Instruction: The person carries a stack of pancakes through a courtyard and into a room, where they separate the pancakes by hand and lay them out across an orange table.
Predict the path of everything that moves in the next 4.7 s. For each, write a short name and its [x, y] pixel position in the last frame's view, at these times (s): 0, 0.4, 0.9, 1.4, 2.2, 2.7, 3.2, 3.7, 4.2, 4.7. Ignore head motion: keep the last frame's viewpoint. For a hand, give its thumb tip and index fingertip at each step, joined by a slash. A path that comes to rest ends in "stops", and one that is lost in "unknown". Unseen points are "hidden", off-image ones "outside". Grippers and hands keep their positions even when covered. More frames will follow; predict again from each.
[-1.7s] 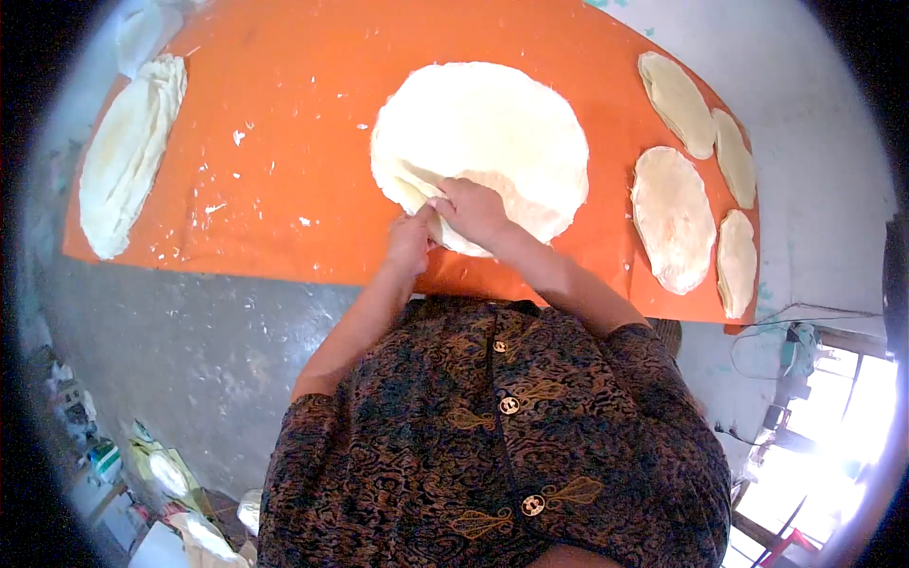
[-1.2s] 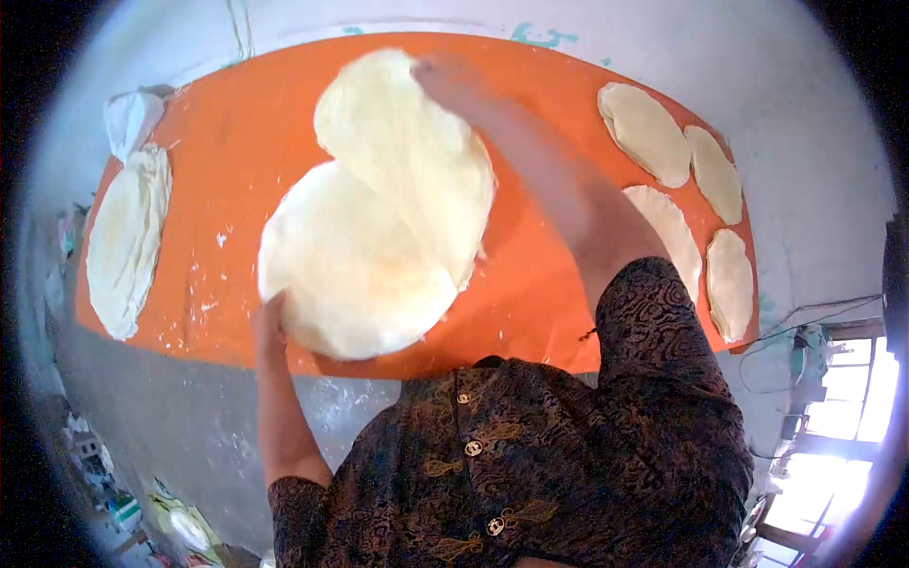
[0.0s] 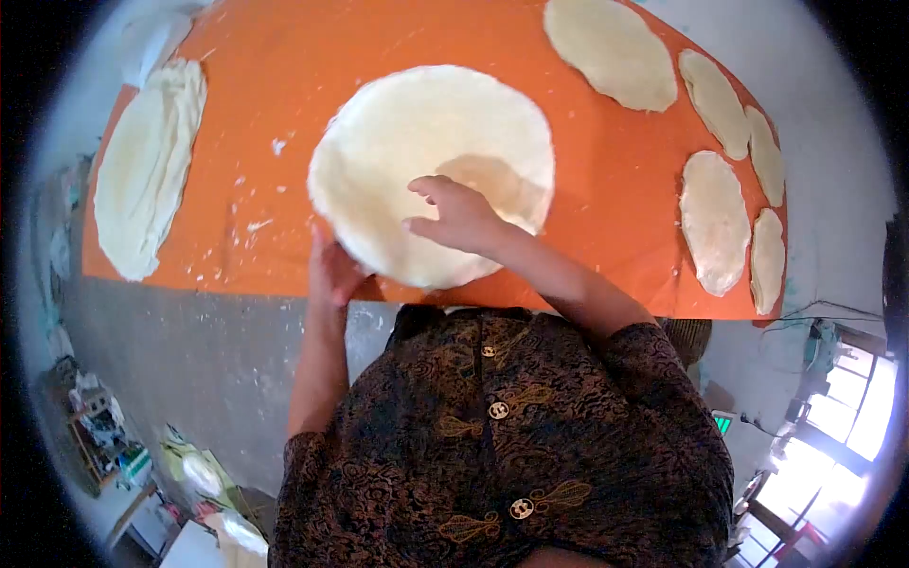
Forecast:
stack of white pancakes: [430, 176] [409, 176] [420, 175] [334, 181] [295, 189] [290, 192] [299, 186] stops
batch of pancakes with small brown spots: hidden [427, 167] [431, 162] [569, 161] [574, 178] stops
thin batch of pale pancakes: hidden hidden hidden hidden hidden [218, 215] [203, 214] [221, 191] outside outside
left hand: [318, 226]/[358, 211] [339, 217]/[367, 209] [361, 214]/[369, 210] [242, 211]/[253, 204] [241, 228]/[263, 215] [250, 228]/[253, 218] [258, 239]/[258, 220] [250, 235]/[253, 222] [233, 245]/[237, 240] [230, 249]/[238, 243]
right hand: [413, 223]/[419, 190] [375, 240]/[383, 213] [388, 206]/[400, 205] [668, 210]/[662, 204] [255, 263]/[268, 212] [265, 239]/[281, 224] [270, 242]/[276, 233] [271, 233]/[281, 225] outside [539, 37]/[546, 39]

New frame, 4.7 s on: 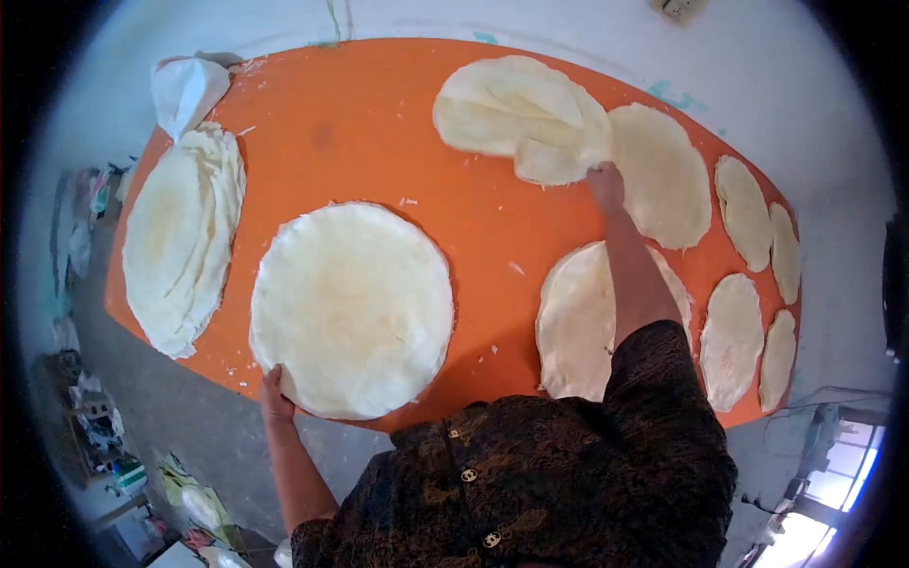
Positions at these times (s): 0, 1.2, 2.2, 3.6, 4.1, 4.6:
stack of white pancakes: [352, 310] [352, 316] [354, 309] [357, 310] [336, 313] [332, 315]
thin batch of pale pancakes: hidden hidden hidden [365, 296] [463, 216] [391, 33]
left hand: [277, 367]/[283, 358] [276, 369]/[283, 360] [276, 367]/[283, 355] [278, 365]/[278, 346] [248, 356]/[253, 342] [242, 346]/[248, 339]
right hand: [591, 172]/[596, 173] [555, 112]/[570, 103] [488, 191]/[496, 171] [304, 358]/[309, 345] [407, 123]/[415, 111] outside

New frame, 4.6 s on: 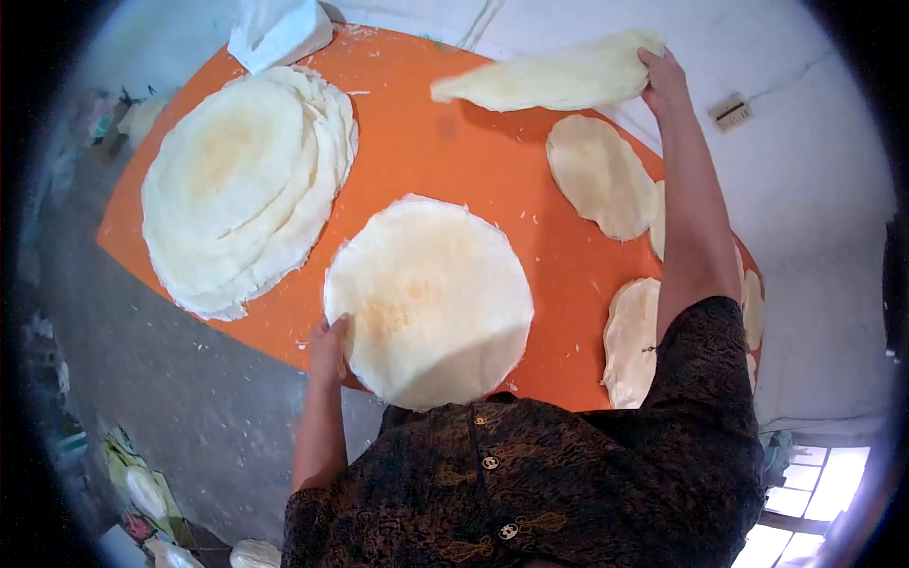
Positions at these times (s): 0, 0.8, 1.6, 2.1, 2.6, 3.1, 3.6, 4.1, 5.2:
stack of white pancakes: [428, 302] [426, 305] [483, 259] [480, 278] stops
thin batch of pale pancakes: [554, 77] [483, 115] stops
stack of pancakes with browned centre: [710, 370] [710, 370] [710, 370] [710, 370] [710, 370] [710, 370] [710, 370] [705, 372] [679, 367]
left hand: [345, 316]/[351, 310] [353, 319]/[355, 310] [503, 314]/[495, 273] [583, 381]/[579, 375] [627, 357]/[619, 360] [637, 349]/[630, 337] [688, 417]/[682, 411] [703, 379]/[695, 380] [734, 409]/[730, 409]
right hand: [637, 49]/[637, 39] [571, 345]/[567, 342] [589, 396]/[584, 396] [612, 442]/[610, 436] [587, 492]/[585, 490] [622, 492]/[621, 490] [663, 494]/[663, 492] [690, 489]/[688, 488] [749, 413]/[744, 416]

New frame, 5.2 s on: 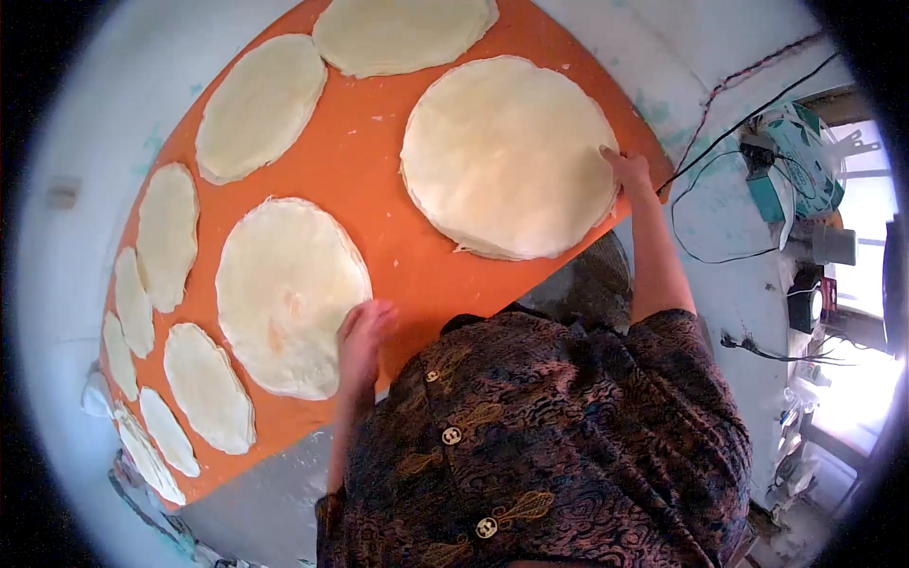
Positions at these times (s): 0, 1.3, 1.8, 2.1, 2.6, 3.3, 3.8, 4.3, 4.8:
stack of cream pancakes: [508, 156] [551, 161] stops
thin batch of cream pancakes: [405, 26] [405, 26] [399, 15] [377, 1] [243, 74] [284, 310] [275, 321] [267, 333] [275, 294]
left hand: [371, 307]/[378, 303] [370, 290]/[384, 282] [364, 290]/[377, 281] [347, 286]/[361, 279] [317, 318]/[337, 311] [254, 382]/[262, 348] [256, 373]/[267, 341] [276, 366]/[274, 348] [285, 370]/[289, 354]
right hand: [602, 151]/[608, 160] [485, 27]/[490, 36] [442, 13]/[449, 17] outside outside [275, 343]/[261, 301] [300, 368]/[290, 336] [299, 364]/[263, 335] [289, 314]/[289, 299]

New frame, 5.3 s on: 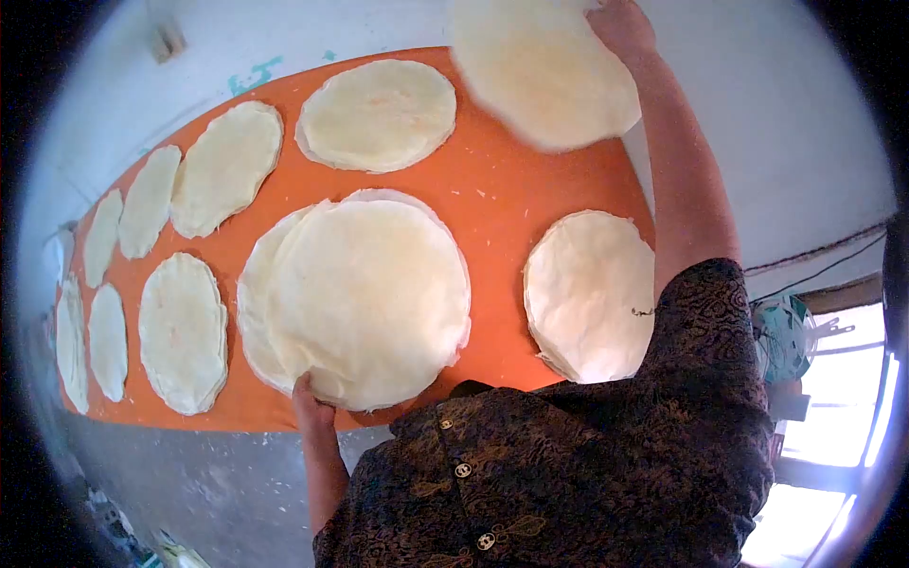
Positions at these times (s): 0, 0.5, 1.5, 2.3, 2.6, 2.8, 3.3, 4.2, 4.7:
thin batch of cream pancakes: [544, 68] [499, 111] [499, 111] [499, 111] [499, 111] [499, 111] [499, 111] [499, 111] hidden
thin batch of cream pancakes: [369, 301] [363, 303] [361, 302] [541, 104] [558, 152] stops
thin batch of lightly browned pancakes: hidden hidden [350, 362] [368, 304] [362, 305] [363, 299] [365, 295] [364, 291] [462, 97]
right hand: [597, 10]/[594, 3] [401, 245]/[405, 214] [332, 343]/[334, 328] [588, 100]/[585, 89] [402, 286]/[404, 248] [340, 389]/[328, 333] [350, 353]/[347, 340] [347, 389]/[354, 371] [503, 21]/[503, 9]

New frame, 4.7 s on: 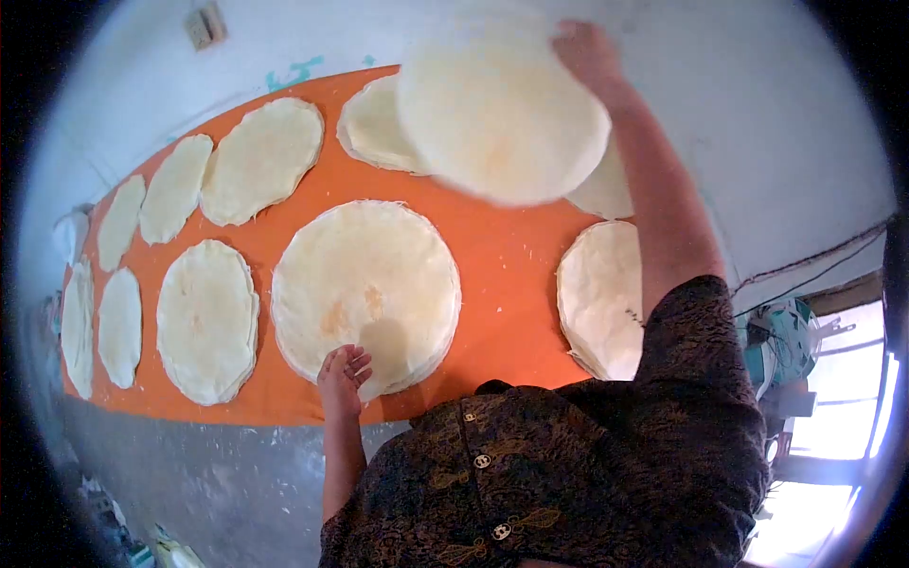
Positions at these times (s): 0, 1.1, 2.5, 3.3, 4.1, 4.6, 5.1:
stack of pale yellow pancakes: [391, 125] [393, 118] [320, 315] [329, 311] [342, 328] [339, 322] [320, 339]
single translucent pancake: hidden hidden hidden hidden [343, 288] [398, 229] [332, 320]
left hand: [341, 351]/[350, 348] [358, 351]/[364, 348] [277, 348]/[309, 320] [323, 335]/[330, 325] [303, 348]/[309, 338] [290, 366]/[298, 354] [294, 375]/[299, 356]
right hand: [556, 44]/[555, 33] [406, 154]/[406, 147] [332, 384]/[322, 322] [320, 322]/[322, 301] [338, 293]/[340, 295] [380, 180]/[378, 177] [312, 350]/[315, 348]

